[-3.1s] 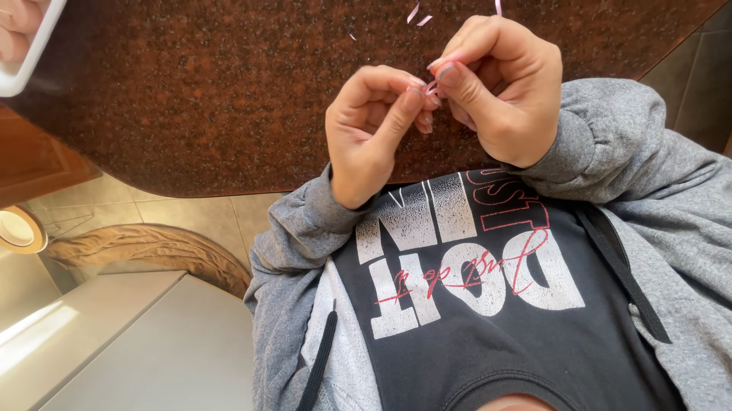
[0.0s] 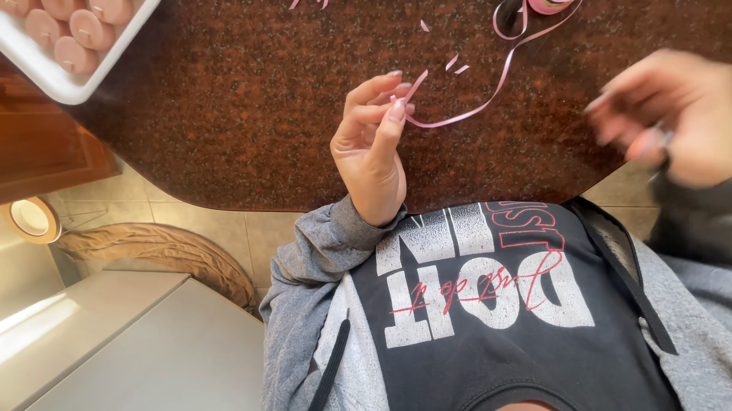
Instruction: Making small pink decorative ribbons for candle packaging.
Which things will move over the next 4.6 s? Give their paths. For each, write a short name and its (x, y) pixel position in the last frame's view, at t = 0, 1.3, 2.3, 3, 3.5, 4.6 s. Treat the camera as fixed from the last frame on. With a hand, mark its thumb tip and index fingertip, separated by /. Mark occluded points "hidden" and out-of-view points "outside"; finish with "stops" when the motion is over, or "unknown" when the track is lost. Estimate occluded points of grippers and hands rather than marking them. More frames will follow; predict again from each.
small pink ribbon bow: (401, 103) (365, 112) (336, 101) (333, 108) (341, 104) (344, 103)
long pink ribbon strand: (480, 107) (470, 91) (465, 85) (469, 97) (474, 97) (479, 96)
black wick trimmer scissors: (663, 143) (483, 131) (478, 142) (483, 128) stops
left hand: (397, 109)/(400, 125) (391, 107)/(386, 123) (366, 99)/(373, 88) (370, 100)/(377, 95) stops
right hand: (622, 132)/(607, 97) (530, 175)/(532, 161) (545, 188)/(518, 165) (546, 177)/(524, 147) (543, 179)/(524, 145) (534, 173)/(527, 154)

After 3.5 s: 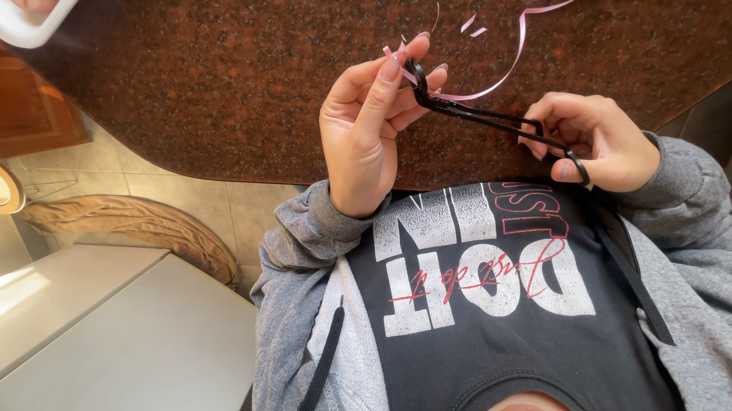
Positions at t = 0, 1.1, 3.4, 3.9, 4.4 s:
small pink ribbon bow: (397, 57) (397, 57) outside outside outside
long pink ribbon strand: (503, 79) (508, 79) (525, 75) (525, 75) (506, 7)
black wick trimmer scissors: (489, 118) (488, 121) outside hidden hidden
left hand: (391, 73)/(398, 68) (392, 76)/(399, 68) (364, 24)/outside (441, 63)/(452, 55) (475, 10)/(463, 20)
right hand: (549, 174)/(529, 139) (539, 168)/(531, 149) outside outside (521, 1)/outside

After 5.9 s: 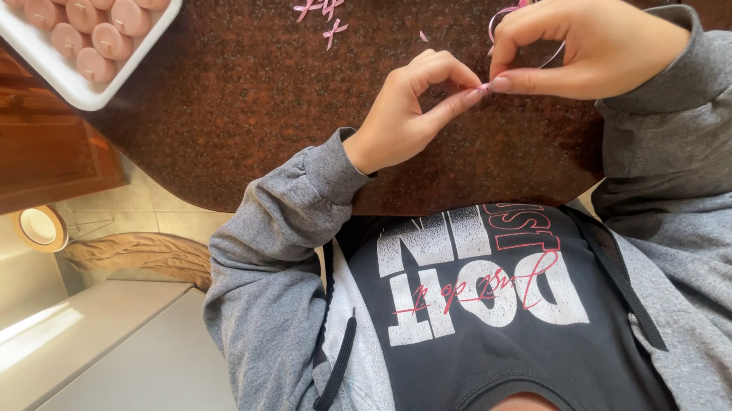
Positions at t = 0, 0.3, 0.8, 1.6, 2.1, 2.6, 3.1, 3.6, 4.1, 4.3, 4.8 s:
long pink ribbon strand: (487, 87) (487, 84) (487, 78) (484, 89) (484, 72) (473, 50) (472, 48) (476, 44) (460, 52) (461, 53) (480, 33)
left hand: (481, 95)/(481, 96) (483, 103)/(483, 98) (480, 89)/(481, 81) (472, 97)/(468, 98) (469, 88)/(470, 62) (464, 61)/(470, 52) (450, 45)/(450, 51) (458, 41)/(462, 46) (451, 48)/(455, 45) (453, 51)/(456, 49) (461, 45)/(466, 46)
right hand: (497, 90)/(498, 87) (499, 83)/(500, 80) (501, 80)/(503, 75) (492, 87)/(494, 92) (487, 70)/(481, 62) (461, 59)/(481, 42) (478, 62)/(475, 57) (475, 53)/(453, 23) (447, 64)/(461, 56) (460, 62)/(455, 60) (477, 39)/(479, 42)

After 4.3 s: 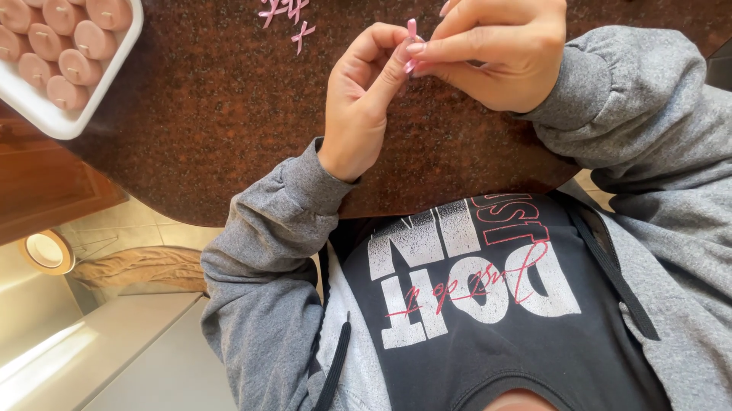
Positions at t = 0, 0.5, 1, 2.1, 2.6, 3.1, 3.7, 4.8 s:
long pink ribbon strand: (411, 55) (425, 33) (427, 37) (412, 33) (418, 28) (411, 28) (419, 59) (410, 36)
left hand: (409, 51)/(414, 48) (412, 45)/(418, 46) (417, 52)/(416, 52) (402, 35)/(408, 36) (393, 34)/(400, 34) (401, 53)/(403, 49) (414, 72)/(414, 42) (391, 39)/(390, 37)
right hand: (418, 61)/(413, 59) (434, 34)/(438, 37) (427, 34)/(431, 35) (426, 25)/(426, 26) unknown

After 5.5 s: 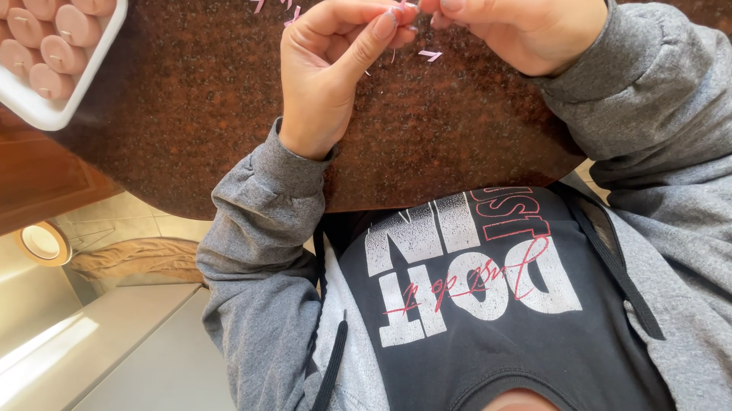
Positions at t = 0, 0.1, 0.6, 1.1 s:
right hand: (449, 5)/(429, 9) outside/(446, 19) (438, 21)/(405, 23) (435, 24)/(405, 32)

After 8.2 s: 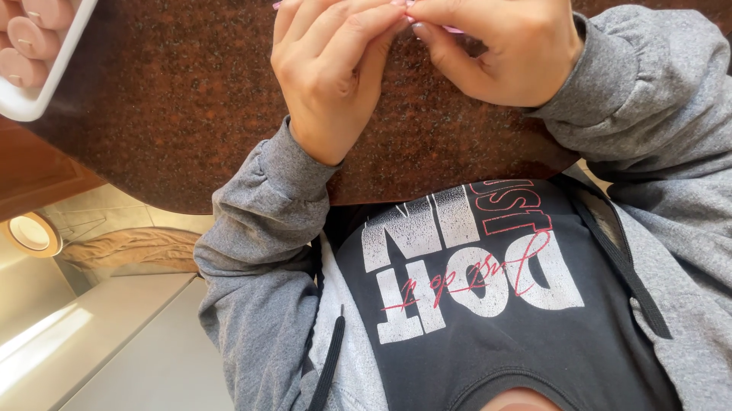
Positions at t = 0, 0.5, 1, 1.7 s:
long pink ribbon strand: (435, 25) (420, 49) (430, 47) (402, 28)
left hand: (396, 11)/(402, 12) (381, 7)/(396, 5) (408, 33)/(400, 20) (408, 44)/(398, 34)

